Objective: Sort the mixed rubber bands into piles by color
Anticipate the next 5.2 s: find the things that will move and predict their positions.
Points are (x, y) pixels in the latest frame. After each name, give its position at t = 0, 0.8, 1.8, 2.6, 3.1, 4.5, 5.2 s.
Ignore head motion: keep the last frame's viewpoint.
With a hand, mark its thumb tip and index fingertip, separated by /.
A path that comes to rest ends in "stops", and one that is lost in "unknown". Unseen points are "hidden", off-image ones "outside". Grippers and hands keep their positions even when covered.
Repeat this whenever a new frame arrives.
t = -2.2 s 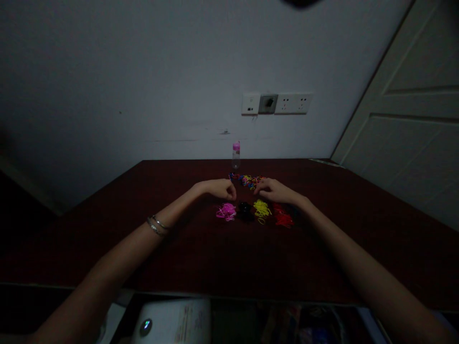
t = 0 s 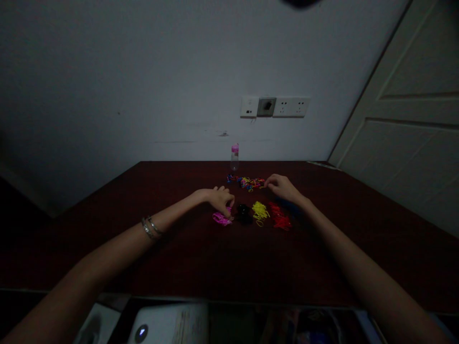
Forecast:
left hand: (231, 220)/(230, 209) (228, 211)/(230, 204) (211, 176)/(212, 176) (212, 177)/(214, 178) (212, 178)/(214, 178) (217, 179)/(218, 178) (237, 185)/(239, 186)
right hand: (270, 185)/(265, 188) (271, 185)/(266, 187) (267, 188)/(261, 184) (267, 186)/(260, 183) (268, 192)/(261, 189) (258, 195)/(250, 193) (267, 191)/(262, 188)

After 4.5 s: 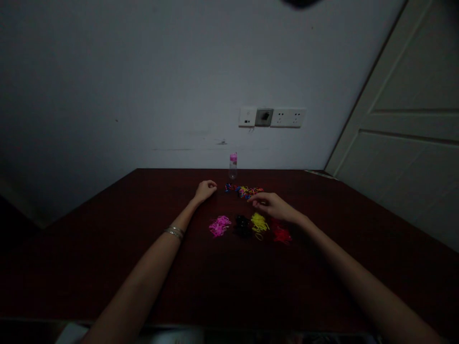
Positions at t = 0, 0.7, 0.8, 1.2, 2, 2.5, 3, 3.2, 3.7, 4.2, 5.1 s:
yellow rubber band: hidden hidden hidden hidden hidden hidden (247, 195) (246, 196) (257, 210) hidden hidden
left hand: (215, 188)/(216, 187) (235, 195)/(238, 196) (237, 196)/(240, 197) (239, 198)/(241, 200) (247, 202)/(246, 202) (245, 201)/(245, 202) (247, 201)/(245, 201) (246, 200)/(245, 201) (255, 211)/(254, 211) (247, 207)/(247, 208) (228, 190)/(226, 193)
right hand: (256, 206)/(249, 204) (266, 201)/(260, 198) (266, 200)/(260, 198) (264, 201)/(258, 199) (265, 210)/(255, 208) (269, 203)/(261, 202) (270, 203)/(263, 201) (270, 203)/(263, 202) (272, 203)/(265, 201) (272, 203)/(265, 202) (256, 197)/(255, 198)

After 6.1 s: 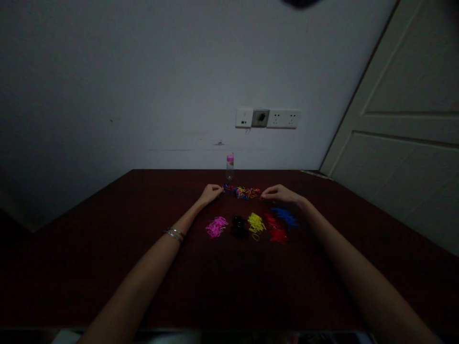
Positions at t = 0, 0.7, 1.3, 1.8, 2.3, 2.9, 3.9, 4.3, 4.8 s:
red rubber band: (261, 197) (267, 205) hidden hidden hidden hidden hidden hidden hidden
blue rubber band: hidden (224, 189) (224, 189) (223, 188) (269, 199) (277, 207) hidden hidden hidden
left hand: (224, 189)/(224, 194) (223, 189)/(223, 190) (225, 192)/(224, 191) (222, 190)/(223, 191) (266, 198)/(267, 199) (275, 205)/(275, 203) (210, 188)/(214, 186) stops
right hand: (263, 197)/(262, 198) (272, 204)/(267, 203) (282, 190)/(280, 190) (281, 190)/(280, 191) (281, 191)/(279, 192) (280, 191)/(279, 193) (268, 188)/(265, 185) (259, 191)/(257, 188) (260, 190)/(258, 188)

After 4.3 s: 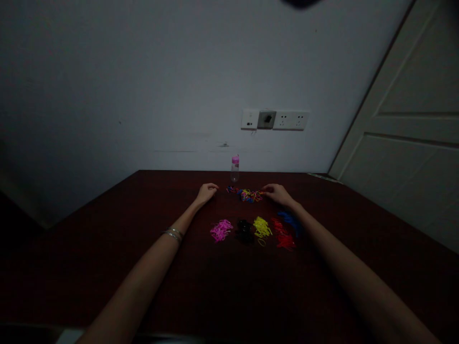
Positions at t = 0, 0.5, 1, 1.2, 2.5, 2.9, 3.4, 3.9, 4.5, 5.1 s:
black rubber band: hidden hidden hidden hidden hidden hidden hidden hidden (238, 192) (237, 216)
left hand: (215, 190)/(219, 189) (215, 190)/(219, 189) (215, 190)/(220, 190) (216, 190)/(219, 190) (216, 190)/(220, 190) (218, 191)/(220, 191) (224, 193)/(226, 193) (239, 197)/(239, 197) (237, 193)/(238, 194) (233, 214)/(236, 217)
right hand: (264, 193)/(262, 190) (265, 192)/(263, 190) (267, 189)/(264, 185) (266, 188)/(263, 183) (287, 197)/(281, 195) (290, 202)/(282, 197) stops

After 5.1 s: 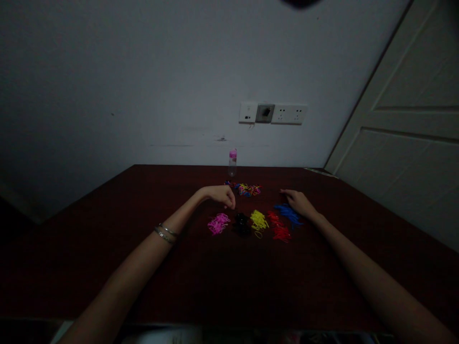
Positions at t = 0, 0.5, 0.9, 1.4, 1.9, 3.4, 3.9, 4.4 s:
left hand: (230, 208)/(233, 211) (232, 199)/(234, 201) (219, 185)/(220, 187) (219, 188)/(221, 189) stops
right hand: (287, 196)/(279, 192) (287, 196)/(279, 193) (287, 196)/(278, 192) (270, 195)/(263, 191) (236, 227)/(230, 220) (252, 195)/(249, 196) (252, 191)/(250, 191) (258, 192)/(255, 188)

